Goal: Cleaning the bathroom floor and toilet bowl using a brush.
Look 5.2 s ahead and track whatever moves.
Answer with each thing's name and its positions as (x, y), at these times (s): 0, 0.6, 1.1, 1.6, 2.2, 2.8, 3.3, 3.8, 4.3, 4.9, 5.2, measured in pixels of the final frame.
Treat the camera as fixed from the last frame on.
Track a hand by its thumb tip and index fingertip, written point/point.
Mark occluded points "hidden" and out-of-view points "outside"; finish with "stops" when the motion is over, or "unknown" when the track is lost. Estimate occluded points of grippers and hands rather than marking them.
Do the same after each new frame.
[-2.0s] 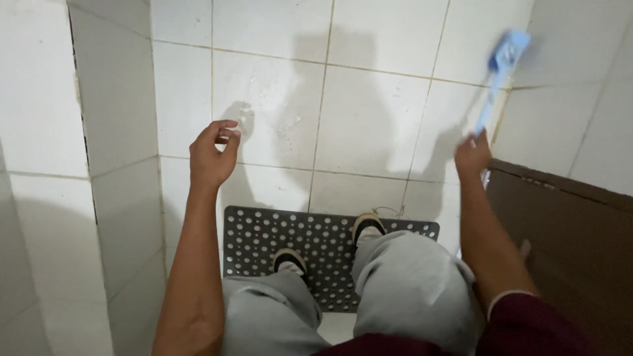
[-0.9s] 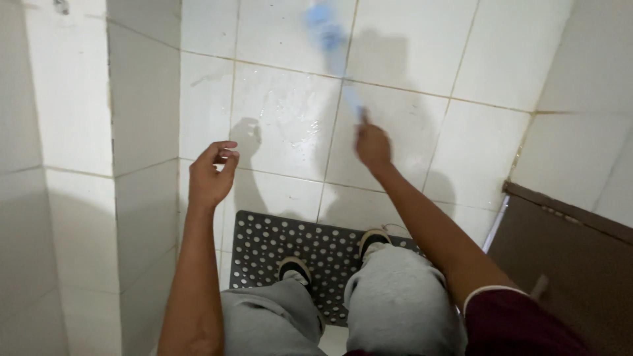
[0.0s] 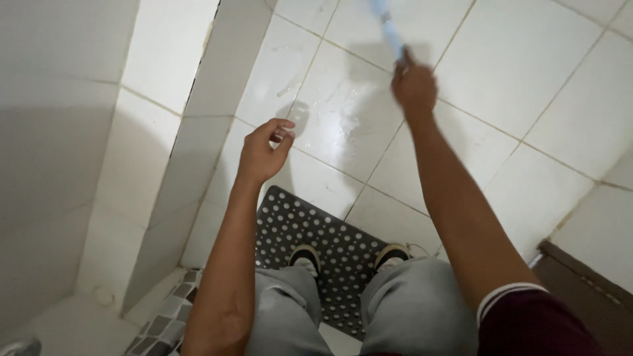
blue long-handled scrub brush: (387, 23) (366, 56) (414, 61) (567, 106) (558, 172) outside hidden hidden hidden hidden hidden
left hand: (292, 137)/(294, 127) (291, 135)/(293, 125) (307, 132)/(308, 126) (321, 132)/(323, 125) (341, 136)/(342, 131) (492, 307)/(492, 294) unknown
right hand: (398, 68)/(403, 55) (408, 102)/(409, 85) (427, 117)/(427, 124) (522, 158)/(536, 155) (521, 214)/(536, 210) outside/(608, 344) unknown

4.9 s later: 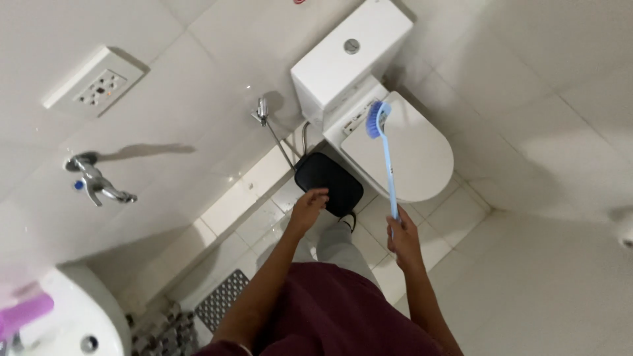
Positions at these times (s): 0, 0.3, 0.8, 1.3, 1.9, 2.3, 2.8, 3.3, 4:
blue long-handled scrub brush: (387, 158) (382, 145) (391, 158) (377, 147) (383, 142) (426, 199) (444, 209) (436, 211) (436, 216)
left hand: (324, 197)/(327, 192) (338, 132)/(336, 123) (341, 78)/(331, 58) (347, 86)/(334, 54) (339, 90)/(329, 55) (338, 89)/(334, 55) (374, 183)/(365, 179) (385, 178)/(376, 182) (383, 177)/(379, 187)
right hand: (388, 217)/(393, 203) (383, 188)/(391, 179) (389, 194)/(398, 183) (383, 189)/(391, 176) (391, 181)/(395, 172) (411, 232)/(423, 227) (426, 230)/(431, 231) (428, 235)/(425, 235) (430, 238)/(428, 237)

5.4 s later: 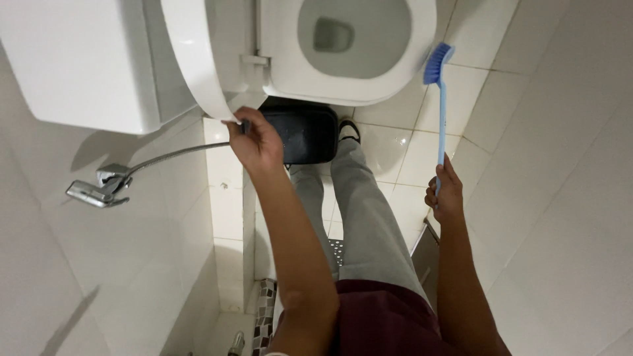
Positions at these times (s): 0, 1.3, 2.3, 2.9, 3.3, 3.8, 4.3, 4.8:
blue long-handled scrub brush: (442, 114) (488, 149) (431, 157) (431, 167) (426, 158) (423, 152) (441, 136) (360, 69)
white toilet lid: (210, 49) (158, 61) stops
white toilet seat ring: (351, 40) (351, 40) (351, 40) (352, 35) (347, 32) (214, 44) (197, 53) (195, 51)
left hand: (224, 114)/(233, 108) (222, 119)/(228, 104) (335, 95)/(331, 96) (384, 109)/(374, 77) (357, 113)/(344, 78) (209, 90)/(191, 101) (177, 85)/(148, 106) (189, 92)/(158, 99)
right hand: (440, 167)/(441, 154) (461, 189)/(458, 187) (429, 197)/(426, 195) (430, 209)/(426, 207) (425, 201)/(421, 200) (424, 197)/(421, 195) (435, 186)/(429, 182) (377, 158)/(365, 158)

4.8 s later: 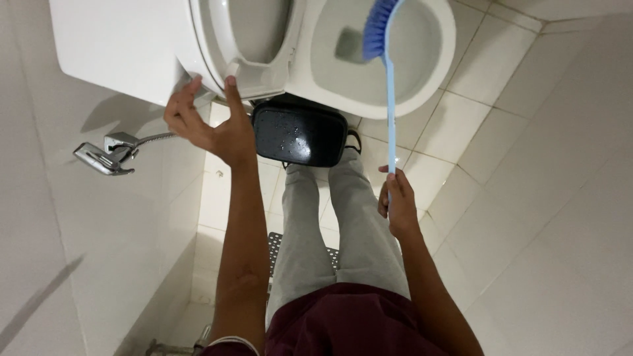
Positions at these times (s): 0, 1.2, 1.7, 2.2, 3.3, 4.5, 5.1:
blue long-handled scrub brush: (391, 87) (382, 113) (418, 88) (413, 78) (329, 51) (340, 88) (375, 88)
white toilet lid: (188, 40) (188, 40) (188, 40) (188, 40) (112, 30) (168, 35) (192, 32)
white toilet seat ring: (249, 42) (240, 53) (240, 53) (240, 53) (220, 21) (238, 26) (236, 19)
left hand: (231, 79)/(200, 81) (283, 128)/(272, 123) (100, 37)/(105, 29) (142, 31)/(137, 18) (192, 84)/(141, 20) (191, 58)/(152, 16) (196, 53)/(159, 14)
right hand: (392, 174)/(379, 171) (398, 188)/(400, 178) (437, 122)/(439, 104) (435, 108)/(439, 101) (332, 96)/(332, 92) (361, 122)/(363, 109) (397, 116)/(393, 99)

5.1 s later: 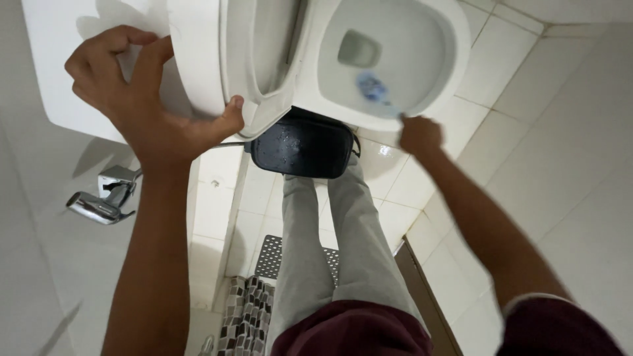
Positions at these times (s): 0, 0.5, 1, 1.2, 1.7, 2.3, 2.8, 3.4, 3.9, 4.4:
blue long-handled scrub brush: (386, 102) (416, 80) (372, 61) (379, 60) (373, 61) (377, 57) (379, 104) (397, 59) (357, 54) (390, 114)
white toilet lid: (198, 54) (212, 51) (233, 49) (233, 46) (246, 38) (242, 44) (220, 58) (177, 50) (158, 32) (141, 24)
white toilet seat ring: (263, 57) (264, 47) (271, 43) (272, 42) hidden hidden (260, 52) (253, 54) (255, 48) (248, 43)
left hand: (218, 97)/(177, 58) (225, 104)/(181, 61) (226, 117)/(176, 69) (239, 117)/(176, 63) (243, 113)/(185, 63) (245, 122)/(182, 64) (227, 110)/(179, 62) (203, 108)/(155, 75) (211, 106)/(160, 46) (192, 108)/(145, 65)
right hand: (409, 132)/(404, 113) (449, 108)/(439, 89) (401, 83)/(393, 66) (415, 81)/(406, 65) (392, 77)/(384, 61) (404, 81)/(398, 66) (401, 135)/(402, 122) (400, 86)/(392, 96) (363, 96)/(358, 93) (414, 143)/(413, 131)

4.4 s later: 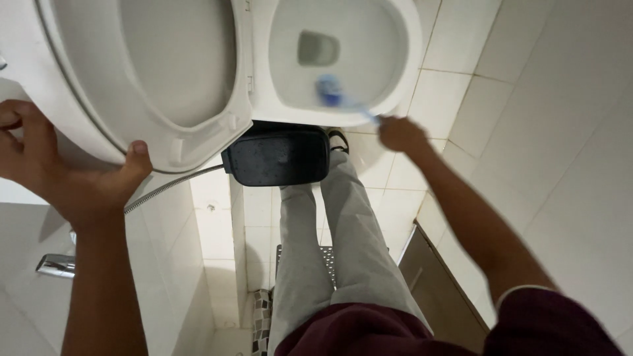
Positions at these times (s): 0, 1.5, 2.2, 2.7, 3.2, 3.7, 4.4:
blue long-handled scrub brush: (353, 104) (299, 84) (299, 73) (299, 48) (297, 78) (382, 89) (382, 98)
white toilet lid: (42, 84) (82, 93) (93, 79) (98, 81) (94, 87) (89, 103) (111, 139)
white toilet seat ring: (158, 74) (163, 80) (163, 63) (165, 65) (164, 72) (168, 85) (177, 121)
left hand: (123, 150)/(56, 122) (137, 136)/(70, 116) (143, 145)/(81, 113) (145, 146)/(85, 115) (143, 145)/(81, 115) (134, 142)/(71, 116) (151, 151)/(59, 118)
right hand: (384, 127)/(382, 115) (327, 117)/(325, 110) (312, 112)/(316, 106) (309, 92)/(311, 88) (316, 121)/(320, 111) (415, 112)/(408, 96) (405, 124)/(407, 111)

